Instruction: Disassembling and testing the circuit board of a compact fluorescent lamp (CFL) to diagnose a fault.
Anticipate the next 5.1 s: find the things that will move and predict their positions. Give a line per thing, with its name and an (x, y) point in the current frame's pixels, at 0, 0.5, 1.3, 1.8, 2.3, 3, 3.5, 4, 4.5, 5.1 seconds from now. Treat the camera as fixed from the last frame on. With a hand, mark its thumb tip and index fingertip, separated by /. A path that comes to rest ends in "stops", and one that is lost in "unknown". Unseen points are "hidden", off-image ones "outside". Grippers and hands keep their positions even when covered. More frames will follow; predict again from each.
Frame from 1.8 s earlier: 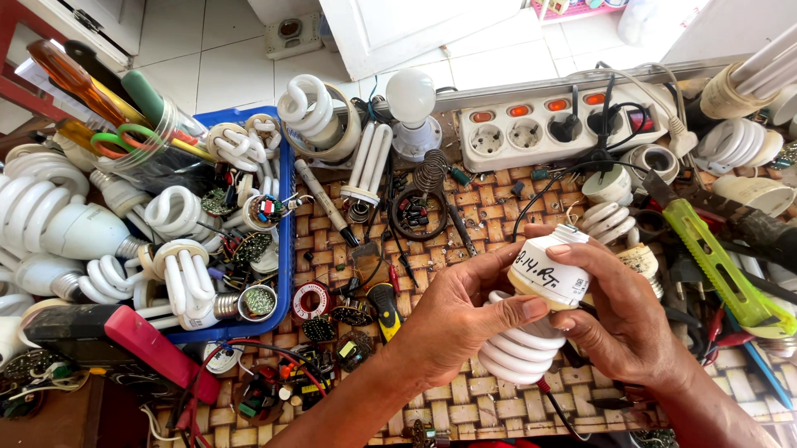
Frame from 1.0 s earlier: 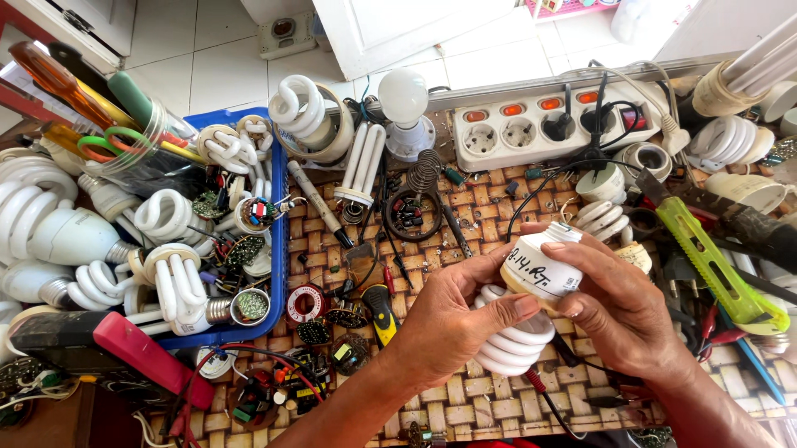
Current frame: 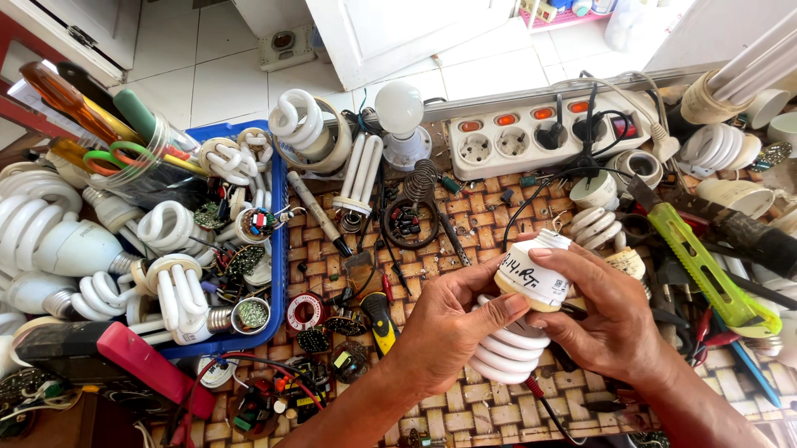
spiral CFL tube with circuit board: (509, 347) (514, 356) (523, 355) (504, 340) (512, 339) (540, 322) (611, 295) (613, 281) (599, 287) (567, 318)
white plastic lamp housing with handwriting: (536, 273) (540, 278) (544, 275) (545, 272) (551, 268) (602, 250) (699, 231) (694, 230) (701, 256) (642, 268)
left hand: (525, 303)/(537, 270) (527, 310)/(544, 280) (541, 311)/(540, 249) (543, 321)/(540, 284) (548, 314)/(541, 274) (578, 297)/(563, 244) (672, 285)/(647, 227) (677, 282)/(642, 213) (659, 308)/(636, 228) (621, 319)/(593, 242)
right hand: (541, 326)/(542, 253) (544, 330)/(545, 261) (555, 318)/(549, 264) (582, 308)/(555, 267) (596, 305)/(552, 265) (674, 285)/(630, 242) (790, 268)/(741, 215) (747, 266)/(777, 178) (762, 304)/(792, 199) (680, 312)/(705, 217)

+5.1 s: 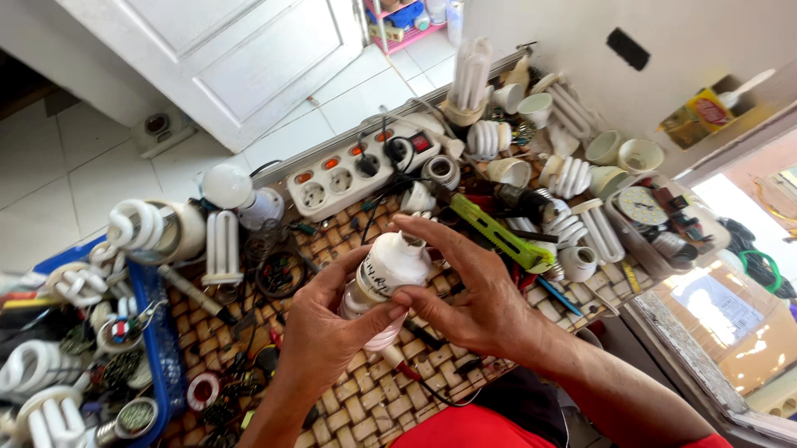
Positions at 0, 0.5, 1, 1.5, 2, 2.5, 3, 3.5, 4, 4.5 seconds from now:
spiral CFL tube with circuit board: (371, 319) (314, 327) (297, 344) (294, 344) (286, 344) (322, 372) (329, 375) (335, 387) (336, 392) (344, 378)
white plastic lamp housing with handwriting: (395, 265) (349, 292) (321, 310) (312, 309) (307, 309) (315, 297) (322, 297) (336, 305) (330, 310) (330, 298)
left hand: (400, 306)/(382, 251) (354, 336)/(336, 277) (335, 359)/(309, 290) (332, 345)/(297, 287) (328, 345)/(289, 292) (297, 315)/(324, 316) (299, 315)/(335, 317) (302, 327)/(348, 322) (298, 338)/(350, 325) (297, 319)/(350, 292)
right hand: (401, 294)/(403, 221) (372, 320)/(360, 266) (345, 326)/(321, 308) (329, 331)/(306, 309) (329, 325)/(301, 302) (342, 335)/(316, 271) (345, 339)/(321, 273) (368, 305)/(343, 286) (359, 321)/(332, 286) (354, 309)/(334, 285)

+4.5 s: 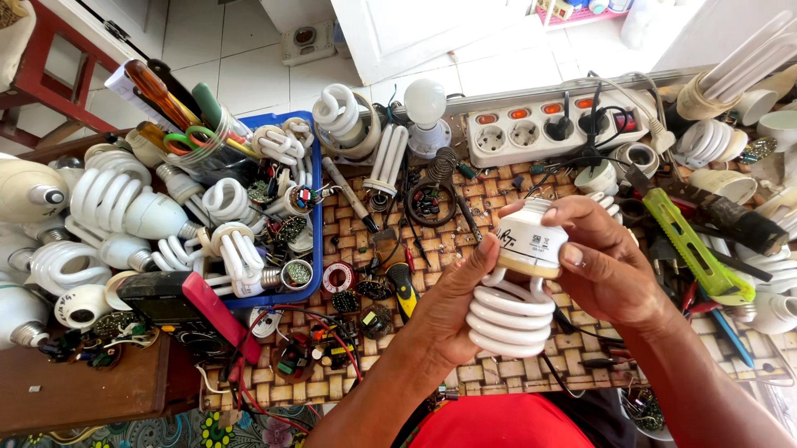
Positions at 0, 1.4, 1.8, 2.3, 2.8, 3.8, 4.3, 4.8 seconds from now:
spiral CFL tube with circuit board: (511, 316) (528, 311) (527, 316) (527, 319) (529, 323) (525, 309) (503, 278) (497, 263)
white plastic lamp housing with handwriting: (532, 236) (544, 231) (543, 236) (543, 238) (552, 241) (544, 234) (535, 232) (533, 231)
left hand: (489, 244)/(535, 240) (521, 252)/(549, 255) (526, 259)/(544, 260) (527, 263)/(542, 264) (530, 264)/(543, 267) (544, 266)/(542, 252) (547, 273)/(524, 216) (543, 270)/(507, 218)
right hand: (570, 255)/(551, 224) (565, 269)/(547, 213) (579, 251)/(553, 220) (578, 253)/(553, 225) (558, 287)/(552, 225) (567, 270)/(555, 226) (578, 260)/(560, 212) (543, 254)/(531, 209)

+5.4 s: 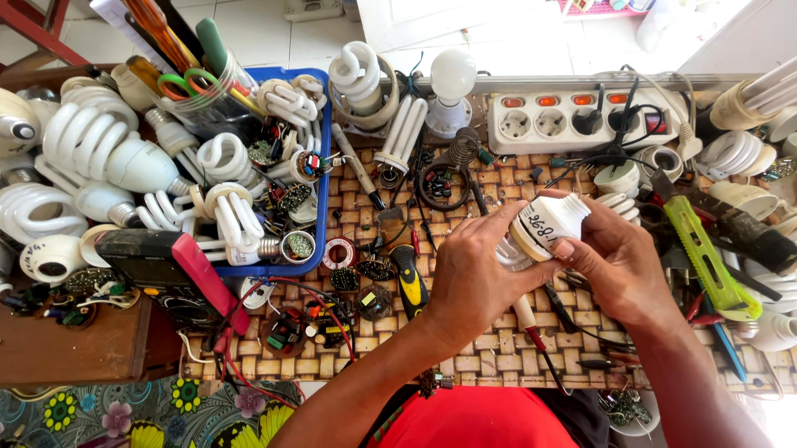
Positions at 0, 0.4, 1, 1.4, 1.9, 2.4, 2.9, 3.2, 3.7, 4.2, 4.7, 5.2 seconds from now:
spiral CFL tube with circuit board: (513, 250) (509, 250) (508, 253) (515, 270) (519, 280) (522, 287) (519, 287) (518, 290) (520, 286) (519, 229) (508, 220) (516, 221)
white plastic lamp housing with handwriting: (552, 225) (548, 224) (548, 222) (550, 220) (549, 217) (554, 217) (554, 216) (555, 217) (551, 212) (557, 199) (557, 209) (564, 216)
left hand: (565, 259)/(533, 203) (560, 261)/(527, 202) (565, 263)/(546, 214) (570, 261)/(559, 201) (567, 251)/(560, 222) (552, 244)/(548, 233) (544, 236)/(546, 232) (544, 239)/(542, 241) (548, 240)/(546, 228) (582, 254)/(520, 170) (534, 213)/(537, 179) (555, 224)/(552, 183)
right hand: (558, 244)/(547, 197) (555, 252)/(544, 199) (574, 233)/(548, 198) (570, 238)/(544, 194) (571, 233)/(541, 206) (573, 223)/(601, 248) (572, 217)/(570, 240) (579, 219)/(601, 248) (585, 218)/(545, 217) (565, 245)/(605, 178) (532, 230)/(552, 174) (542, 235)/(555, 181)

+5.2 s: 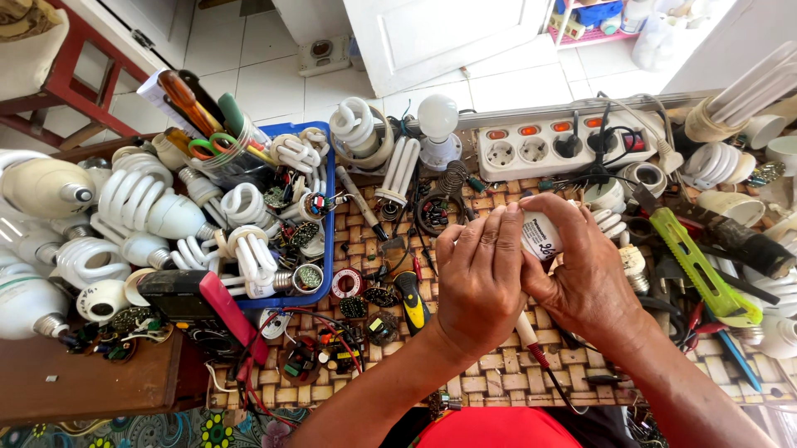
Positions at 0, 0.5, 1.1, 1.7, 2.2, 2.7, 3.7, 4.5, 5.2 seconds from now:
spiral CFL tube with circuit board: (489, 242) (495, 242) (497, 241) (521, 250) (528, 247) (589, 225) (594, 239) (541, 270) (542, 292)
white plastic lamp housing with handwriting: (540, 235) (566, 241) (570, 239) (582, 241) (589, 250) (727, 215) (772, 203) stops
left hand: (520, 242)/(516, 207) (528, 245)/(529, 212) (547, 243)/(531, 209) (567, 269)/(529, 219) (563, 266)/(536, 210) (628, 255)/(592, 192) (634, 264)/(618, 206) (562, 280)/(550, 238) (567, 317)/(564, 264)
right hand: (523, 254)/(529, 205) (551, 277)/(567, 213) (585, 263)/(570, 213) (583, 273)/(587, 221) (579, 281)/(663, 219) (729, 225)/(794, 176) (665, 214)/(653, 223) (593, 259)/(583, 241) (616, 263)/(600, 257)

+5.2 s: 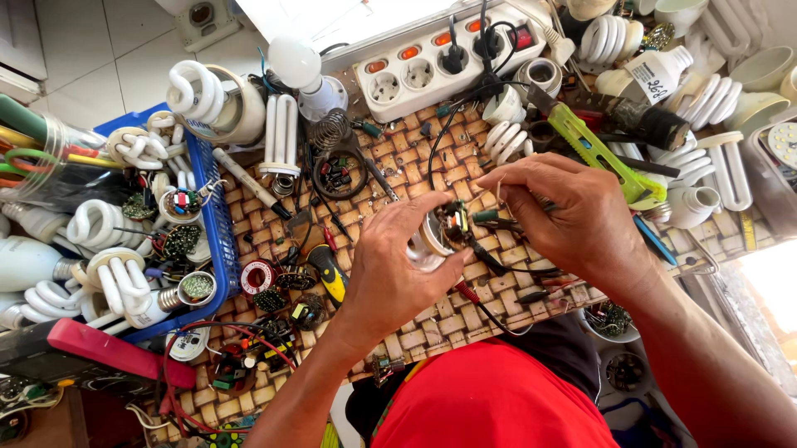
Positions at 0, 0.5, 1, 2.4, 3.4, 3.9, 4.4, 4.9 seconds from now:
spiral CFL tube with circuit board: (436, 236) (429, 234) (463, 246) (389, 232) (429, 243) (442, 252) (462, 282) (462, 286)
black test lead with red alligator clip: (536, 229) (536, 229) (561, 263) (505, 196) (633, 166) (637, 163) (552, 189) (551, 200)
left hand: (467, 255)/(451, 200) (464, 255)/(453, 207) (498, 272)/(490, 221) (415, 230)/(402, 184) (416, 213)/(401, 190) (470, 254)/(460, 207) (474, 269)/(481, 221) (476, 272)/(487, 227)
right hand: (501, 185)/(483, 182) (519, 215)/(507, 203) (568, 297)/(558, 294) (510, 216)/(502, 185) (648, 147)/(635, 130) (636, 163)/(639, 121) (546, 193)/(544, 182) (548, 192)/(543, 189)

